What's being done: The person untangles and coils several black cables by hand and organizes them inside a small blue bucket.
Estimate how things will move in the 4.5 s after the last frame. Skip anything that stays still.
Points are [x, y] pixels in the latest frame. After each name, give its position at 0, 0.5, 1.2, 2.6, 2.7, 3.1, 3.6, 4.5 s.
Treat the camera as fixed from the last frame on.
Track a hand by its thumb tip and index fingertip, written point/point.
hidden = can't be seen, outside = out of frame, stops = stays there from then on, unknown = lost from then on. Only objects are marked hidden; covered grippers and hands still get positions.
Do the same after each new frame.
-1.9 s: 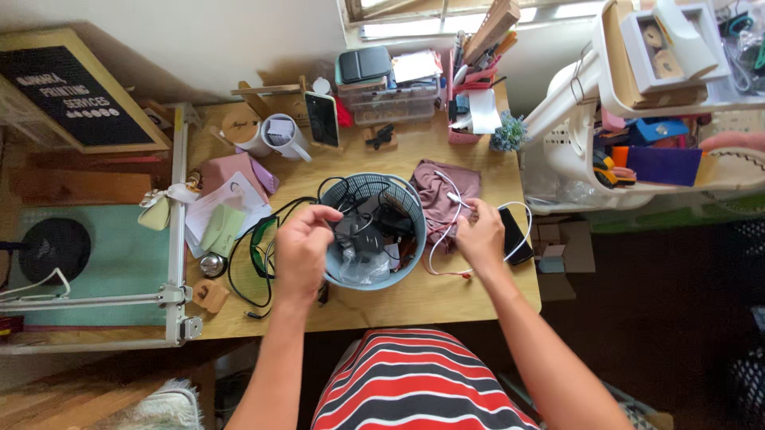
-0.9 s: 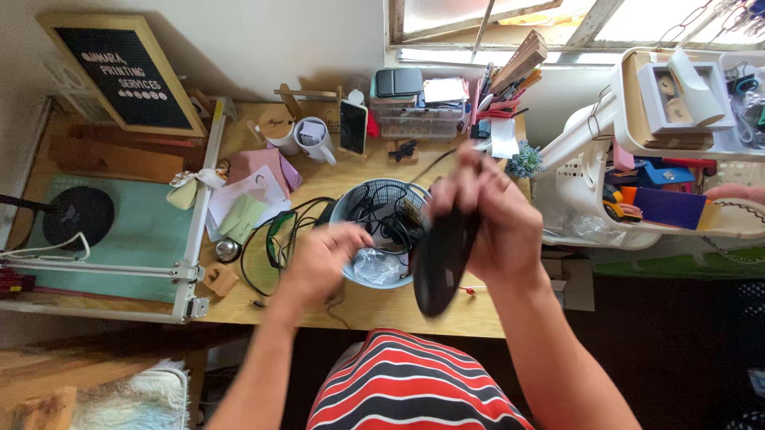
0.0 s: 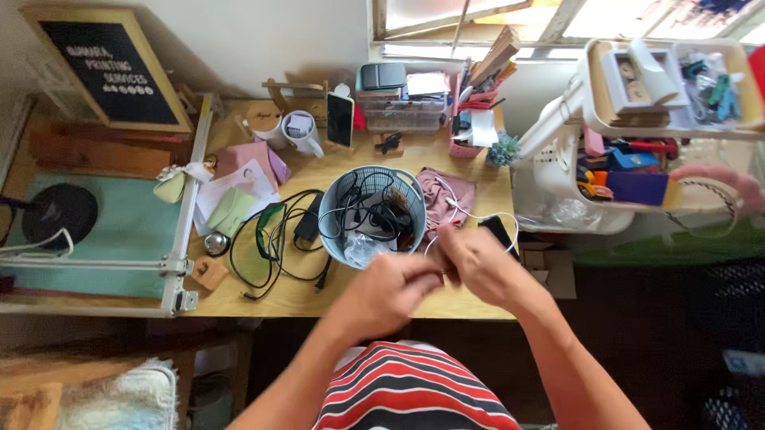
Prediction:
black wired mouse with its cord: [449, 268] [435, 303] [379, 305] [450, 357] [447, 353] [465, 334] [460, 301] [454, 275]
left hand: [436, 287]/[437, 286] [410, 371]/[421, 357] [366, 376]/[385, 344] [459, 301]/[470, 277] [460, 297]/[472, 281] [472, 277]/[474, 267] [465, 276]/[462, 267] [459, 306]/[451, 287]
right hand: [448, 222]/[447, 259] [471, 274]/[453, 293] [424, 301]/[397, 297] [478, 311]/[474, 313] [476, 307]/[466, 305] [486, 281]/[481, 269] [474, 272]/[474, 259] [476, 271]/[464, 260]

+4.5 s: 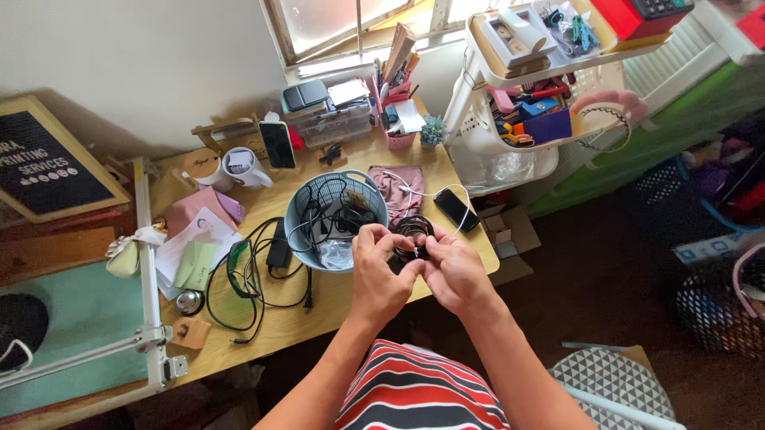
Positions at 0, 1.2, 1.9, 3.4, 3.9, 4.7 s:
black wired mouse with its cord: [410, 241] [416, 225] [416, 227] [409, 254] stops
left hand: [420, 265]/[408, 250] [413, 244]/[410, 243] [409, 245]/[407, 252] [403, 243]/[400, 242] [404, 247]/[399, 241] [396, 251]/[396, 239]
right hand: [428, 235]/[416, 228] [420, 231]/[426, 208] [426, 225]/[427, 204] [408, 232]/[407, 216] stops

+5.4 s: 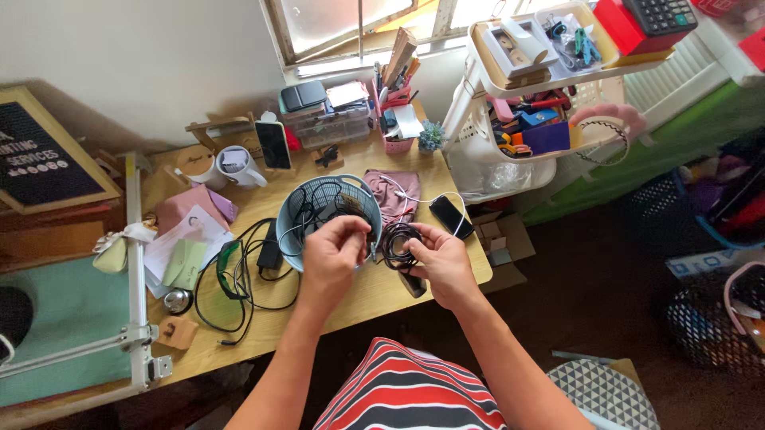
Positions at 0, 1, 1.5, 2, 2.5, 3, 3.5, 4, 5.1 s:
black wired mouse with its cord: [404, 257] [401, 260] [404, 264] [402, 271] [406, 257] [400, 282] [404, 275] [401, 276] [406, 281]
left hand: [360, 234]/[368, 234] [396, 257]/[393, 256] [402, 254]/[396, 257] [402, 254]/[398, 254] [376, 244]/[384, 239] [389, 243]/[392, 242] [390, 253]/[392, 248] [376, 255]/[392, 250] [401, 264]/[400, 254]
right hand: [409, 240]/[405, 228] [412, 252]/[404, 231] [411, 249]/[407, 239] [406, 247]/[398, 235] [411, 249]/[402, 246] [399, 253]/[389, 251] [397, 259]/[390, 244] [401, 270]/[397, 259] [406, 257]/[400, 253]

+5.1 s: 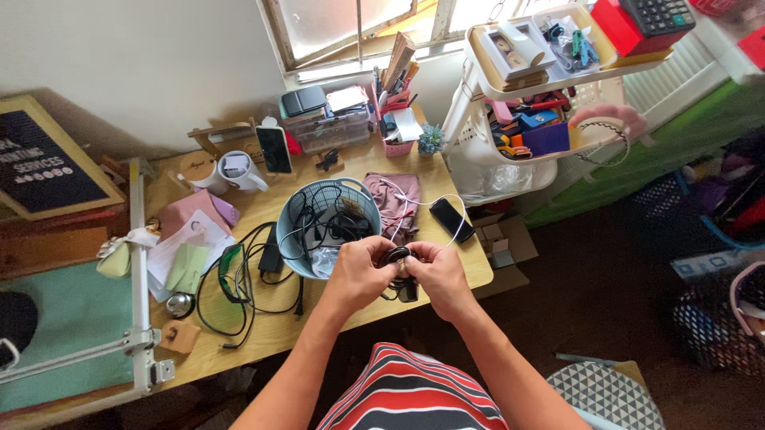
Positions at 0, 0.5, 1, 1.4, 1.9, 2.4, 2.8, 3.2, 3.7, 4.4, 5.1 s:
black wired mouse with its cord: [404, 282] [396, 296] [395, 283] [402, 286] [408, 270] [400, 272] [402, 264] [404, 283] [406, 296] [407, 249] [406, 255]
left hand: [399, 265]/[398, 254] [390, 265]/[390, 258] [394, 257]/[390, 255] [397, 261]/[392, 256] [402, 258]/[396, 252] [397, 258]/[394, 253] [391, 249]/[390, 253] [397, 253]/[391, 249] [398, 260]/[395, 262] [394, 244]/[392, 243] [394, 244]/[388, 252]
right hand: [405, 258]/[398, 254] [408, 266]/[402, 265] [405, 259]/[401, 258] [406, 264]/[400, 261] [412, 253]/[406, 249] [407, 258]/[403, 254] [404, 251]/[405, 236] [405, 246]/[408, 235] [401, 259]/[399, 255] [405, 246]/[407, 235] [398, 260]/[402, 249]

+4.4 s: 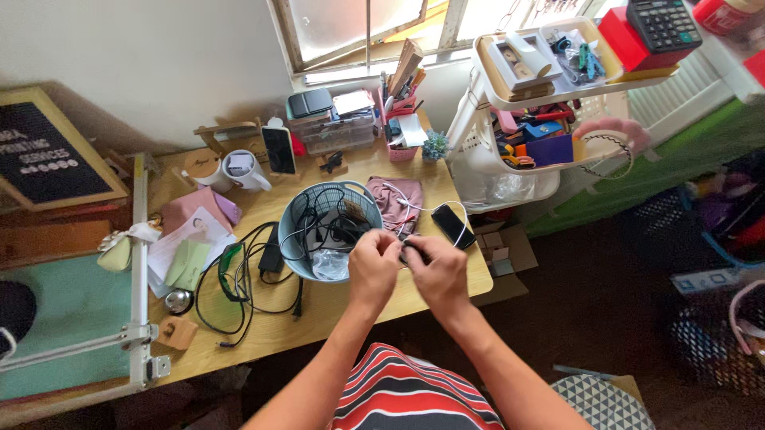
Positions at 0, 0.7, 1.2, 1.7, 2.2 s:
black wired mouse with its cord: [410, 252] [408, 258] [399, 250] [414, 221] [438, 154]
left hand: [398, 246]/[395, 245] [397, 246]/[391, 254] [390, 256]/[392, 269] [402, 225]/[399, 249] [320, 225]/[325, 241]
right hand: [408, 249]/[411, 237] [401, 262]/[405, 251] [401, 267]/[403, 261] [422, 226]/[425, 220] [435, 163]/[436, 159]

